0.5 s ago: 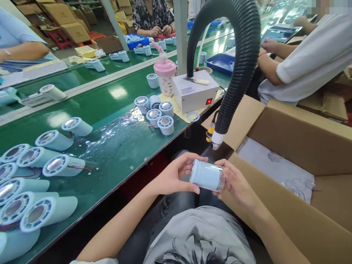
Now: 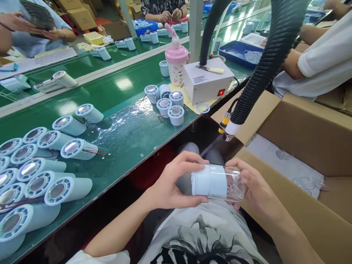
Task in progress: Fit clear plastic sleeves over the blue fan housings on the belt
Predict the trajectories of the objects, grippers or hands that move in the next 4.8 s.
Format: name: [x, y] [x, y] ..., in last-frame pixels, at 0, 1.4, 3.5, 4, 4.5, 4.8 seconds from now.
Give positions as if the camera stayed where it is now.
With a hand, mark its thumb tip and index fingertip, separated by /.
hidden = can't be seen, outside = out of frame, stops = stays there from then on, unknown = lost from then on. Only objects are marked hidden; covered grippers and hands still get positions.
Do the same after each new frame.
light blue fan housing: [209, 182] [201, 191] [134, 73] stops
clear plastic sleeve: [232, 184] [210, 192] [135, 76] stops
light blue fan housing: [176, 115] [176, 115] [176, 115] [169, 117] [164, 153] [180, 184]
left hand: [206, 206]/[209, 171] [204, 214]/[205, 171] [173, 104]/[156, 103] [173, 123]/[165, 111] [161, 139]/[173, 144] [187, 161]/[191, 170]
right hand: [238, 169]/[226, 173] [221, 171]/[204, 194] unknown

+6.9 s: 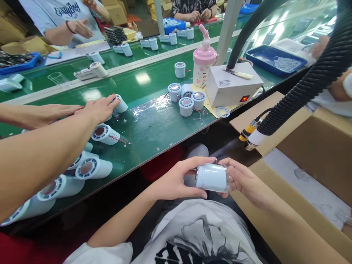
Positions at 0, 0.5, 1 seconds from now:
light blue fan housing: [212, 177] [243, 153] [236, 178]
clear plastic sleeve: [223, 180] [249, 159] [248, 183]
left hand: [210, 197]/[215, 159] [245, 159]/[247, 143] [229, 197]/[244, 166]
right hand: [225, 166]/[218, 170] [254, 150]/[244, 155] [244, 165]/[237, 182]

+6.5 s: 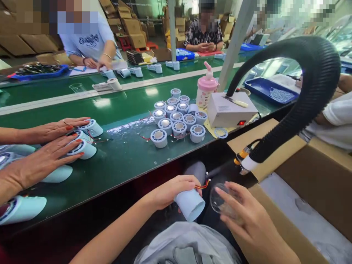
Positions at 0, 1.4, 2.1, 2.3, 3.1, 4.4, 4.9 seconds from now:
light blue fan housing: [190, 203] [207, 201] [209, 204] [209, 204] [208, 203] [173, 71] [171, 87]
clear plastic sleeve: [224, 200] [217, 204] [218, 207] [219, 208] [216, 206] [174, 72] [174, 91]
left hand: [198, 184]/[200, 193] [207, 228]/[215, 183] [204, 232]/[216, 187] [203, 232]/[216, 188] [207, 221]/[211, 184] [181, 73]/[177, 70] [178, 102]/[175, 100]
right hand: [227, 213]/[219, 192] [218, 221]/[216, 194] [222, 206]/[217, 191] [222, 194]/[217, 199] [218, 221]/[216, 200] unknown

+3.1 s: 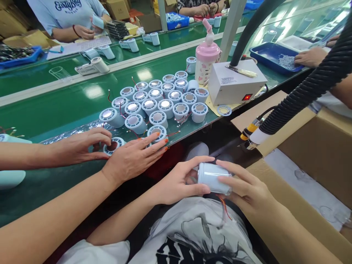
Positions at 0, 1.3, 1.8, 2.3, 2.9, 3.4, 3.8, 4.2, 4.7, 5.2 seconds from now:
light blue fan housing: [213, 178] [162, 32] [162, 52] stops
clear plastic sleeve: [223, 180] [164, 33] [166, 56] stops
light blue fan housing: [157, 135] [157, 135] [157, 135] [175, 126] [199, 166] [200, 172] [208, 171] [210, 169] [212, 175] [213, 177]
clear plastic sleeve: hidden hidden hidden [259, 165] [219, 159] [218, 163] [217, 172] [220, 170] [223, 177] [224, 178]
left hand: [213, 195]/[215, 161] [172, 38]/[167, 36] [172, 76]/[168, 74] [177, 136]/[181, 121] [208, 165]/[210, 163] [207, 166]/[209, 166] [211, 191]/[215, 160] [212, 181]/[212, 154] [210, 198]/[218, 158] [211, 200]/[219, 161]

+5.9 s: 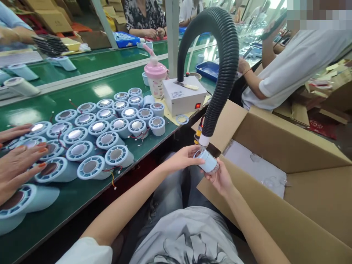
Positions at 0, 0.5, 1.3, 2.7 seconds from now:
light blue fan housing: [206, 160] [196, 161] [197, 194] [188, 198]
clear plastic sleeve: [212, 166] [205, 167] [209, 196] [199, 198]
left hand: [208, 163]/[210, 150] [197, 168]/[196, 149] [192, 219]/[199, 177] [186, 219]/[190, 182]
right hand: [214, 156]/[207, 160] [208, 155]/[200, 163] [207, 174]/[199, 195] [202, 207]/[200, 193]

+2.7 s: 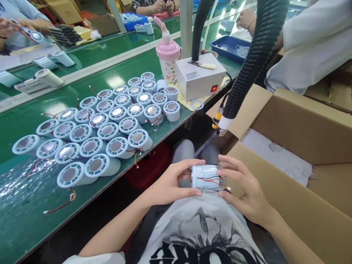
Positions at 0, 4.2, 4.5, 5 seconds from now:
light blue fan housing: [205, 178] [114, 78] stops
clear plastic sleeve: [217, 179] [116, 81] stops
light blue fan housing: hidden [156, 161] [175, 184] [194, 161]
clear plastic sleeve: hidden [209, 169] [193, 158] [211, 157]
left hand: [204, 197]/[206, 163] [146, 161]/[158, 151] [181, 166]/[185, 174] [197, 148]/[200, 156]
right hand: [219, 188]/[218, 174] [217, 178]/[202, 162] [195, 166]/[182, 161] [206, 165]/[206, 163]

